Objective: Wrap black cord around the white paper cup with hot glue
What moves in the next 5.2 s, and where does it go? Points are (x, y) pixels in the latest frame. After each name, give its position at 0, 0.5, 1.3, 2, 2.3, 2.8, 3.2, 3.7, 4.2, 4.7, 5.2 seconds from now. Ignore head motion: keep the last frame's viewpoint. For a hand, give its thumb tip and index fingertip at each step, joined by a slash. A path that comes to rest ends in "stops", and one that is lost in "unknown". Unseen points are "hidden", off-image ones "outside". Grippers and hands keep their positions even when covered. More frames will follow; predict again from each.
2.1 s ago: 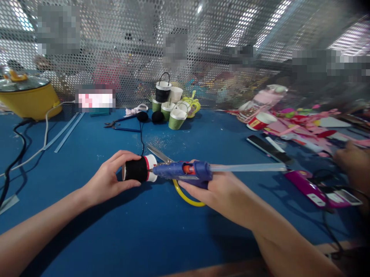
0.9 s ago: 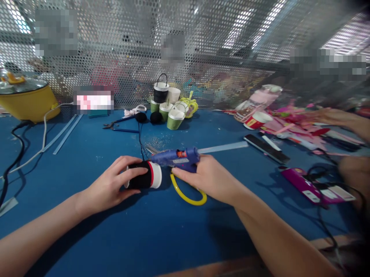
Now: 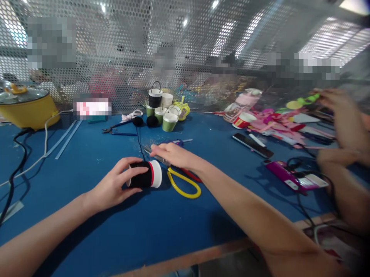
white paper cup wrapped in black cord: (145, 175) (146, 177) (151, 188) (153, 187) (153, 187) (152, 183) (144, 172) (143, 178) (147, 183) (145, 180) (141, 175)
black cord strand: (140, 145) (155, 146) (155, 151) (147, 154) (146, 156) (146, 152) (139, 143) stops
left hand: (140, 185)/(147, 170) (143, 187)/(144, 162) (146, 201)/(149, 172) (146, 202)/(151, 175) (145, 201)/(152, 177) (145, 196)/(152, 176) (141, 184)/(141, 161) (143, 189)/(144, 161) (147, 195)/(150, 170) (143, 192)/(147, 171) (139, 185)/(143, 167)
right hand: (151, 146)/(153, 159) (148, 145)/(150, 149) (147, 147)/(150, 153) (142, 162)/(146, 166) (142, 169)/(148, 170) (143, 157)/(147, 164) (152, 169)/(147, 157) (150, 180)/(145, 154) (157, 146)/(150, 152) (180, 153)/(179, 148) (176, 160)/(177, 158)

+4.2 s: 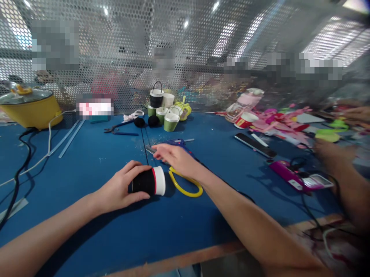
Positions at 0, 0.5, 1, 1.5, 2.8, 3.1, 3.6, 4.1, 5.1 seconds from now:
white paper cup wrapped in black cord: (148, 182) (146, 179) (143, 173) (139, 170) (139, 170) (139, 170) (140, 171) (142, 173) (144, 175)
blue hot glue gun: (177, 144) (176, 144) (180, 145) (178, 159) (180, 164) (180, 166) (181, 168) (180, 161) (178, 158)
left hand: (148, 193)/(152, 169) (145, 190)/(148, 169) (140, 183)/(145, 165) (140, 179)/(143, 161) (140, 179)/(142, 161) (140, 179)/(143, 161) (140, 180)/(143, 162) (139, 182)/(145, 165) (139, 183)/(148, 171)
right hand: (158, 145)/(152, 150) (181, 152)/(180, 147) (178, 158)/(178, 157) (176, 168)/(184, 176) (180, 171)/(180, 174) (180, 172)/(181, 177) (180, 173)/(178, 175) (179, 168)/(178, 171) (178, 166)/(187, 176)

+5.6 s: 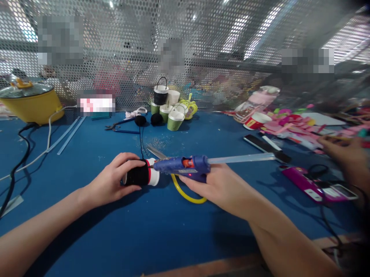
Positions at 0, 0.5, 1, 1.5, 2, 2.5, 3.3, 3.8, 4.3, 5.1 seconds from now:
white paper cup wrapped in black cord: (142, 173) (140, 171) (141, 172) (145, 177) (144, 174) (144, 175) (148, 184) (151, 186) (151, 185) (149, 174)
blue hot glue gun: (186, 165) (184, 170) (186, 167) (182, 161) (182, 138) (184, 150) stops
black cord strand: (141, 142) (141, 142) (141, 142) (141, 142) (141, 142) (141, 142) (156, 150) (153, 153) (151, 155) (152, 149)
left hand: (139, 183)/(145, 165) (141, 181)/(143, 161) (140, 183)/(143, 163) (141, 187)/(149, 171) (141, 185)/(147, 168) (140, 186)/(147, 169) (147, 198)/(150, 170) (146, 200)/(152, 174) (145, 199)/(153, 177) (142, 186)/(148, 162)
right hand: (184, 174)/(193, 186) (185, 178)/(180, 181) (186, 176)/(182, 180) (179, 170)/(186, 179) (178, 145)/(182, 150) (150, 146)/(156, 159) (151, 147)/(154, 153) (147, 155)/(153, 161) (145, 161)/(152, 164) (147, 154)/(151, 157)

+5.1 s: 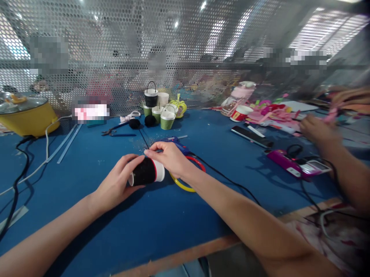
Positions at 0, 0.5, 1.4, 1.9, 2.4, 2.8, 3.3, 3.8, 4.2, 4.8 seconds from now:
white paper cup wrapped in black cord: (147, 171) (143, 171) (150, 181) (144, 174) (139, 170) (138, 168) (137, 167) (136, 166) (137, 167) (140, 170)
blue hot glue gun: (177, 144) (177, 144) (177, 144) (170, 143) (175, 140) (174, 152) (174, 157) (174, 162) (175, 162) (177, 157)
left hand: (142, 182)/(145, 159) (145, 177)/(140, 162) (150, 194)/(153, 169) (144, 184)/(146, 163) (139, 179)/(141, 158) (137, 176)/(139, 157) (138, 176)/(138, 157) (139, 176)/(137, 156) (138, 176)/(138, 157) (137, 178)/(141, 161)
right hand: (144, 152)/(148, 155) (142, 154)/(145, 158) (145, 148)/(147, 154) (176, 150)/(177, 149) (174, 151)/(176, 151) (171, 161)/(175, 168) (172, 165)/(176, 172) (174, 167)/(177, 173) (175, 167)/(176, 170) (176, 164)/(176, 170)

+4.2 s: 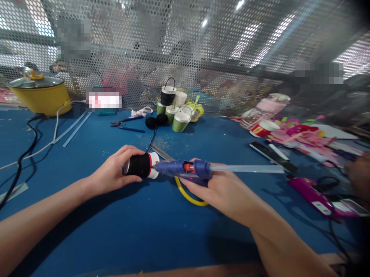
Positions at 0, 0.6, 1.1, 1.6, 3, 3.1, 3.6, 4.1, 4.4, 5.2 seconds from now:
white paper cup wrapped in black cord: (142, 165) (145, 169) (147, 171) (146, 171) (148, 172) (148, 172) (147, 169) (149, 172) (151, 177) (153, 182)
blue hot glue gun: (187, 169) (191, 164) (192, 161) (189, 161) (188, 159) (187, 158) (189, 138) (192, 150) stops
black cord strand: (151, 142) (151, 142) (151, 142) (151, 142) (151, 142) (151, 142) (151, 142) (151, 142) (152, 149) (160, 151)
left hand: (141, 176)/(145, 155) (140, 177)/(148, 160) (140, 177)/(150, 164) (140, 177)/(149, 162) (141, 180)/(150, 164) (142, 181)/(151, 165) (143, 180)/(148, 161) (145, 184)/(151, 163) (147, 189)/(154, 167) (149, 196)/(154, 169)
right hand: (184, 174)/(185, 178) (186, 171)/(185, 178) (184, 168)/(183, 174) (185, 170)/(184, 177) (184, 168)/(187, 177) (182, 167)/(185, 176) (185, 142)/(188, 150) (163, 144)/(164, 157) (146, 154)/(150, 155) (154, 151)/(160, 155)

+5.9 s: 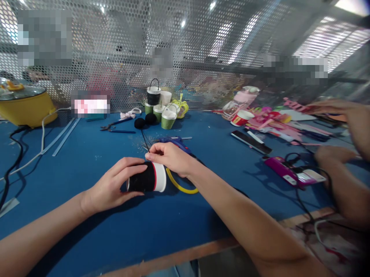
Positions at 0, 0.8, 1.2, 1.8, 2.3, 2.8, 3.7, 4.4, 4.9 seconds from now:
white paper cup wrapped in black cord: (147, 177) (143, 170) (144, 172) (147, 180) (141, 171) (136, 166) stops
blue hot glue gun: (176, 143) (176, 143) (176, 143) (174, 138) (173, 136) (178, 147) (177, 164) (177, 165) (178, 160)
black cord strand: (149, 150) (146, 148) (145, 148) (140, 142) stops
left hand: (143, 189)/(148, 168) (144, 177)/(139, 157) (144, 183)/(142, 161) (145, 191)/(150, 167) (139, 181)/(144, 160) (135, 174)/(140, 156) (135, 174)/(139, 155) (134, 173)/(140, 156) (134, 173)/(140, 158)
right hand: (142, 157)/(151, 160) (142, 152)/(147, 156) (144, 153)/(146, 155) (159, 133)/(158, 139) (179, 146)/(177, 140) (174, 158)/(172, 161) (173, 170)/(173, 174) (173, 172)/(176, 176) (174, 169)/(173, 171)

